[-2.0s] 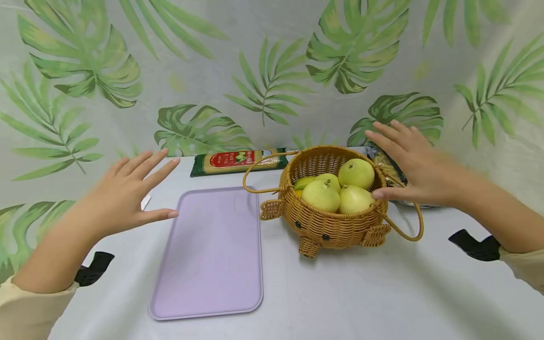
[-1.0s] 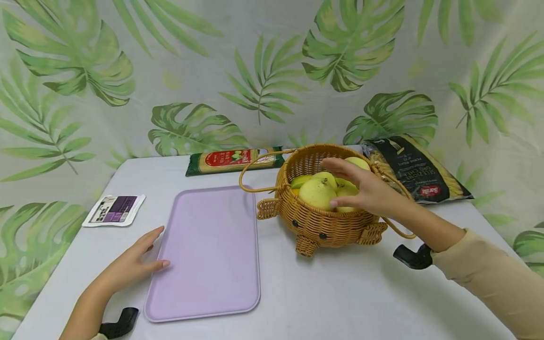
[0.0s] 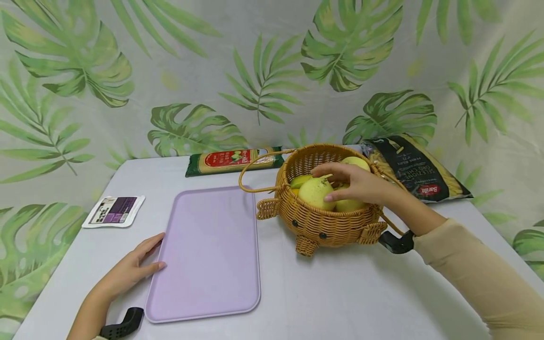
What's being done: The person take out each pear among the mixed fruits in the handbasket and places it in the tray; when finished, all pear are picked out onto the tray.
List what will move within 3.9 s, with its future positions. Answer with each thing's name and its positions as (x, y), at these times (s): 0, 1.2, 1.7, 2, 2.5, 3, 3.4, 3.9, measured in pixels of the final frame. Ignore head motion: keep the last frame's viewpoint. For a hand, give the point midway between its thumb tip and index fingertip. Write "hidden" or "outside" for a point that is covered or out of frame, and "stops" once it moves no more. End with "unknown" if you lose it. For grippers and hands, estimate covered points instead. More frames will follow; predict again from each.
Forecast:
yellow-green pear: (317, 195) (319, 189) (323, 178) (295, 185) (219, 209) (200, 208) stops
right hand: (321, 185) (320, 182) (324, 171) (293, 178) (220, 201) (200, 200) stops

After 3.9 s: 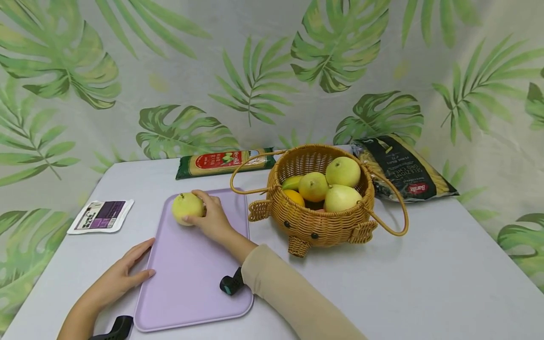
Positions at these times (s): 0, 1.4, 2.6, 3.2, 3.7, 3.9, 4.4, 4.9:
right hand: (193, 203) (319, 174) (348, 160) (343, 163) (340, 167) (339, 168) (339, 166) (341, 157)

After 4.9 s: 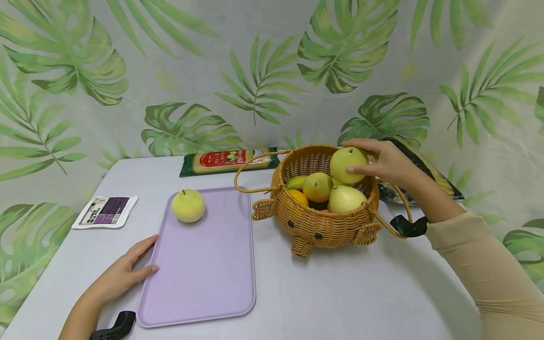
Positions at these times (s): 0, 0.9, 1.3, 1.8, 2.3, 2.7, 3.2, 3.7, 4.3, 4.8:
yellow-green pear: (348, 165) (310, 174) (241, 199) (212, 202) (215, 202) stops
right hand: (347, 158) (309, 165) (239, 186) (210, 190) (213, 192) (214, 190) (214, 188) (205, 194) (283, 195) (348, 170)

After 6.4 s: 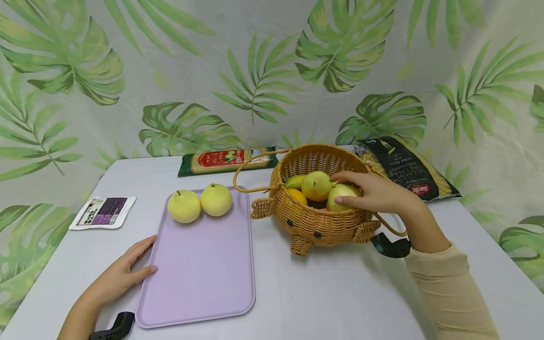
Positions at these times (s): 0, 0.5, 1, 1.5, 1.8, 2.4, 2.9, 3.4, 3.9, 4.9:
yellow-green pear: (344, 199) (345, 199) (341, 192) (337, 174) (308, 184) (213, 211) (192, 230) (192, 237) (188, 237) (182, 236)
right hand: (335, 190) (335, 193) (335, 184) (339, 166) (310, 175) (215, 202) (189, 221) (188, 231) (190, 232) (205, 212)

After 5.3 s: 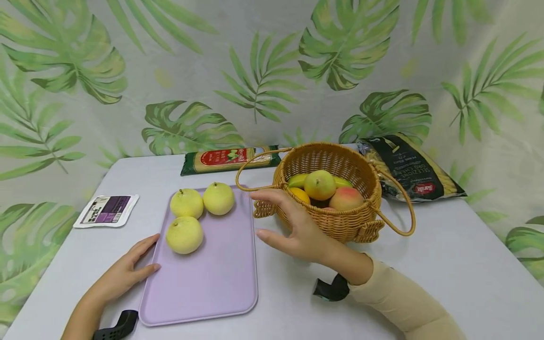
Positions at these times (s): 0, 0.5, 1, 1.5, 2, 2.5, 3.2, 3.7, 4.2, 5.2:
yellow-green pear: (320, 185) (320, 185) (320, 185) (320, 185) (320, 185) (320, 185) (320, 186) (320, 182) (339, 165) (272, 218)
right hand: (260, 212) (334, 185) (342, 155) (334, 161) (326, 169) (318, 175) (316, 182) (316, 178) (335, 158) (271, 205)

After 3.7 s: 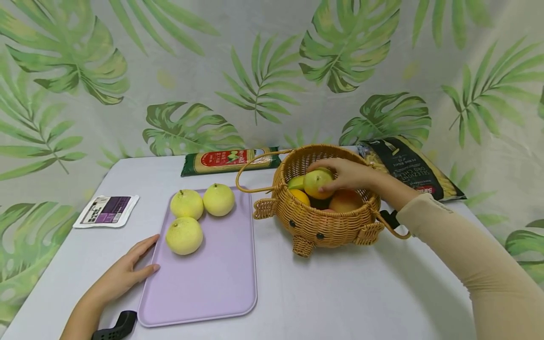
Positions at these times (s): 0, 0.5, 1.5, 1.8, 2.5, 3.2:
yellow-green pear: (320, 183) (338, 167) (272, 218) (241, 231) (222, 229) (221, 226)
right hand: (316, 180) (335, 160) (271, 206) (242, 221) (223, 220) (219, 215)

